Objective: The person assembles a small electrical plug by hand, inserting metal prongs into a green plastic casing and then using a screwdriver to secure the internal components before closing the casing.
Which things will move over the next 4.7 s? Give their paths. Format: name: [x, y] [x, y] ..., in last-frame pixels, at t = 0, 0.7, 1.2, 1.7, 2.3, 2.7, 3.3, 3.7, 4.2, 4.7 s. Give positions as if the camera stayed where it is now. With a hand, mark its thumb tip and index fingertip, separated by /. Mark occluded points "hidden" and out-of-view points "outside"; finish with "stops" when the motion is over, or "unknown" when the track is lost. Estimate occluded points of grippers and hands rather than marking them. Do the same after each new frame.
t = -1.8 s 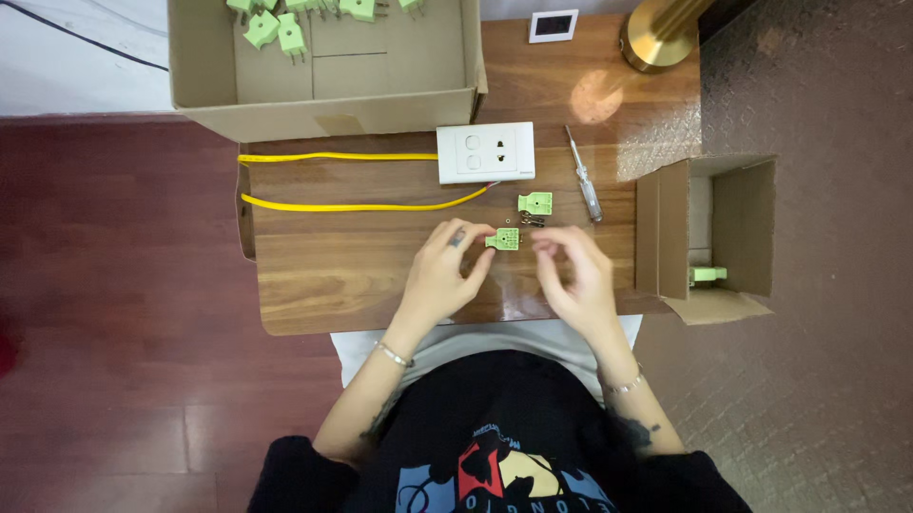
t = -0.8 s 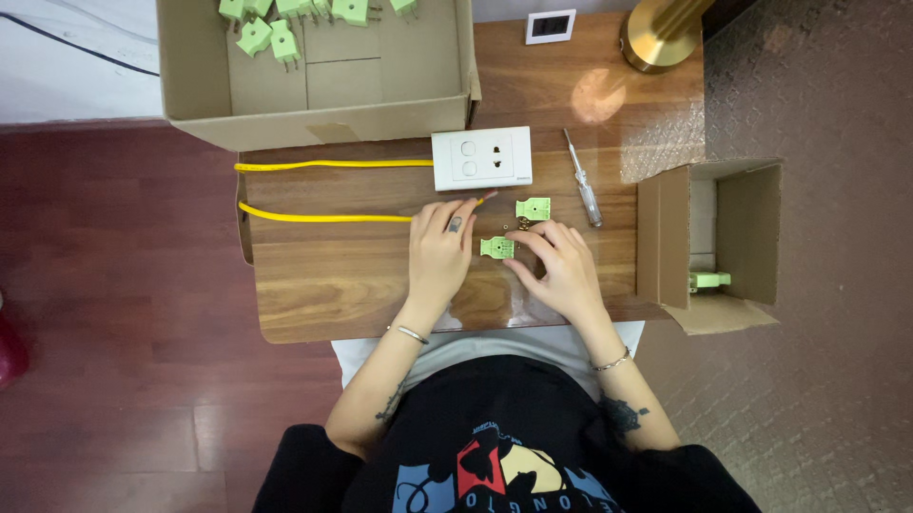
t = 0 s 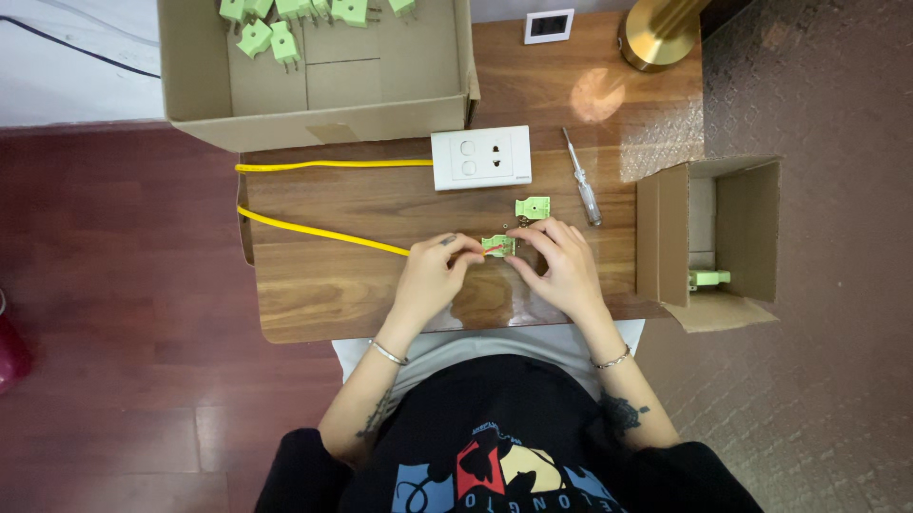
metal prong: hidden hidden hidden hidden [530, 227] [529, 227] [531, 231] [523, 246] stops
right hand: [508, 258]/[510, 235] [510, 254]/[512, 232] [511, 254]/[512, 232] [512, 254]/[512, 231] [538, 238]/[539, 230] [537, 234]/[534, 231] [538, 235]/[540, 235] [528, 247]/[524, 250] [538, 254]/[525, 256] [530, 249]/[522, 248]

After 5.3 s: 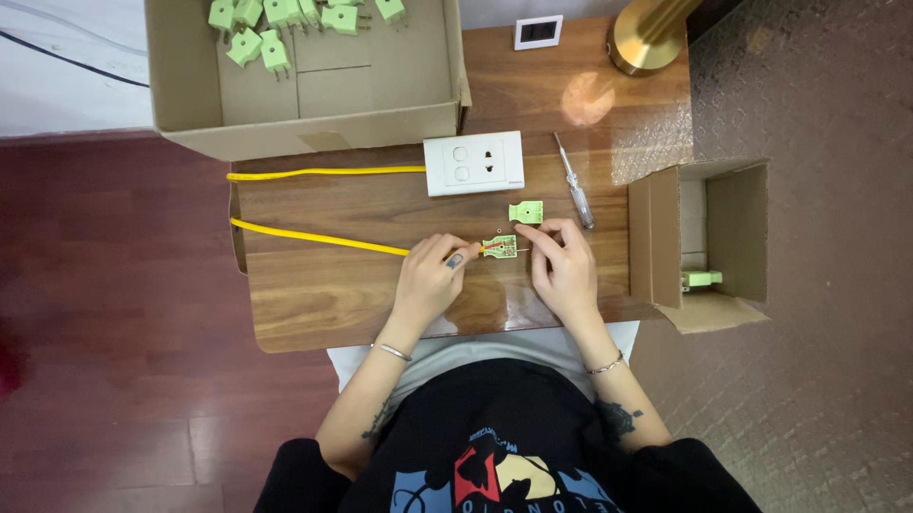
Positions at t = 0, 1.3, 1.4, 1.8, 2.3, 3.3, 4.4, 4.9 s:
right hand: [537, 244]/[518, 231] [523, 240]/[525, 242] [523, 240]/[525, 243] [513, 245]/[516, 244] [511, 247]/[513, 243] [545, 229]/[529, 213] [537, 230]/[541, 202] [533, 229]/[541, 205]

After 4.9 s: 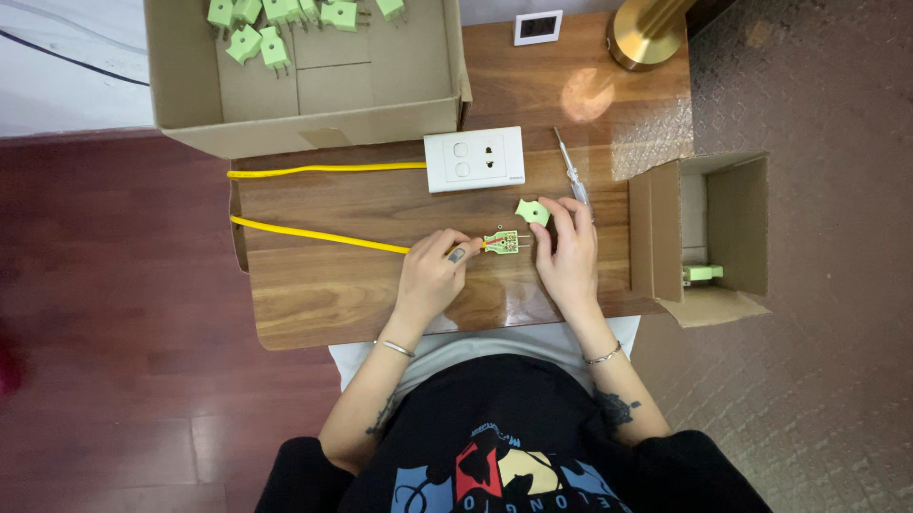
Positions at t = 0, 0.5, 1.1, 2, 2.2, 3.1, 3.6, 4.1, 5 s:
green plug casing cover: [534, 212] [503, 240] [502, 242] [500, 252] stops
left hand: [469, 247]/[474, 250] [465, 247]/[475, 250] [466, 247]/[479, 247] [501, 263]/[503, 242] [499, 263]/[502, 244] [500, 253]/[499, 256] [504, 263]/[499, 259] [494, 233]/[495, 232] [493, 235]/[488, 229]
right hand: [534, 225]/[542, 200] [507, 254]/[508, 227] [505, 254]/[504, 232] [507, 259]/[507, 252] [509, 256]/[509, 249] [513, 256]/[516, 250] [507, 255]/[510, 236] stops

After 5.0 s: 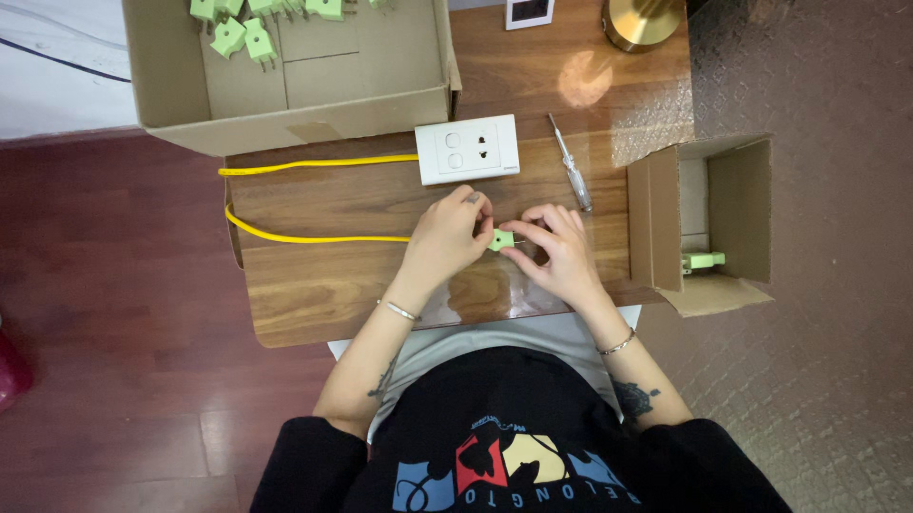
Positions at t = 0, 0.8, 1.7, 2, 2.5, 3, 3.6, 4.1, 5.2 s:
left hand: [489, 226]/[484, 220] [496, 247]/[496, 240] [493, 256]/[496, 242] [488, 257]/[489, 249] [492, 255]/[489, 250] [490, 254]/[489, 248] [489, 253]/[491, 246] [492, 255]/[492, 243] [487, 253]/[499, 243]

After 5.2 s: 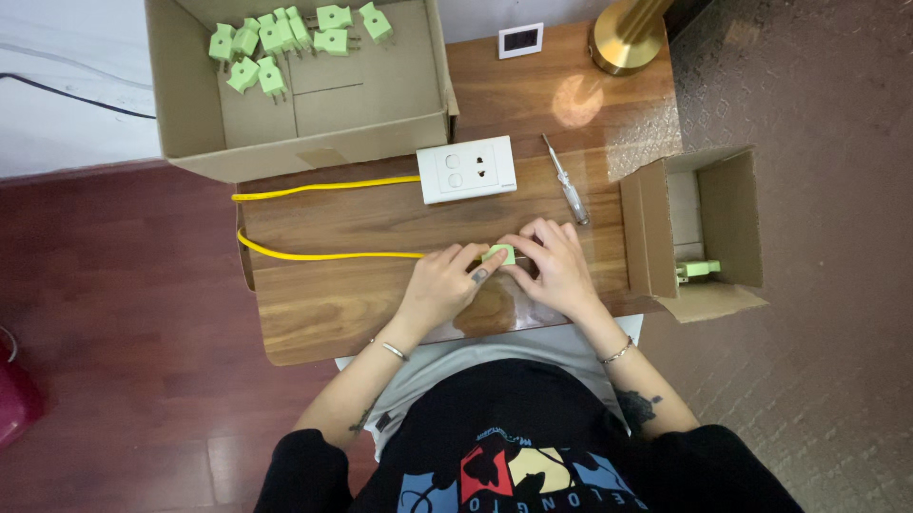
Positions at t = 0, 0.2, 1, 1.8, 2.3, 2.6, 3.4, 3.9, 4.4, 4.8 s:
green plug casing base: [502, 255] [506, 257] [497, 233] [498, 234] [496, 233] stops
green plug casing cover: [502, 258] [506, 258] [499, 233] stops
clear-handled screwdriver: [564, 180] [564, 180] [564, 180] [564, 180] [564, 180] [564, 180] [564, 180] [560, 192] [554, 254] [539, 259]
left hand: [488, 267]/[499, 257] [493, 268]/[499, 264] [496, 247]/[492, 235] [497, 250]/[495, 233] [497, 250]/[496, 234] [497, 251]/[496, 236] [494, 246]/[492, 230] stops
right hand: [499, 269]/[504, 244] [502, 274]/[506, 247] [512, 253]/[517, 246] [516, 247]/[516, 248] [504, 238]/[509, 239] [502, 238]/[509, 237] [556, 210]/[561, 194] [561, 210]/[576, 209] [564, 269]/[566, 259] [549, 272]/[550, 262]

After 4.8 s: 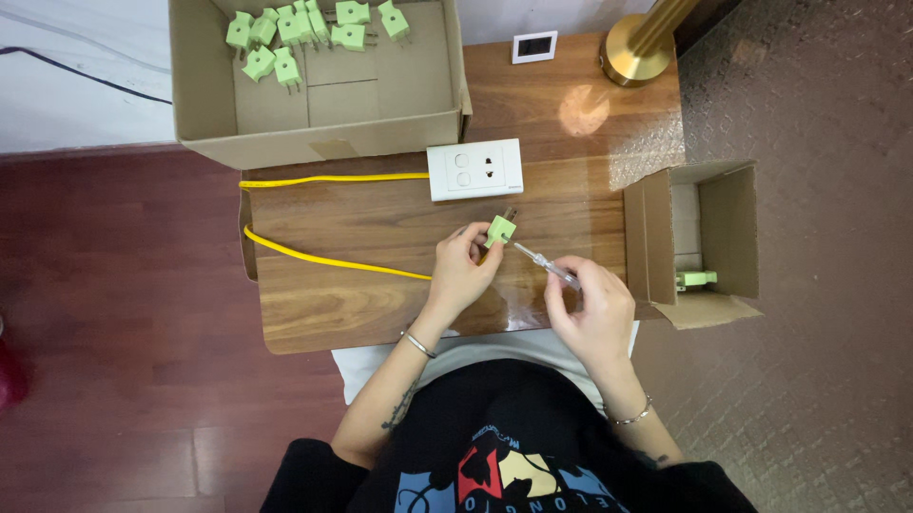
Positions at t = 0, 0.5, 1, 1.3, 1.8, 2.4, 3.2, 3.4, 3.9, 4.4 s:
right hand: [552, 275]/[554, 266] [554, 273]/[555, 265] [557, 276]/[558, 264] [558, 269]/[555, 260] [551, 273]/[553, 266] [557, 262]/[568, 251] [564, 262]/[565, 245] [566, 268]/[564, 249] [568, 260]/[557, 257] [563, 266]/[560, 261]

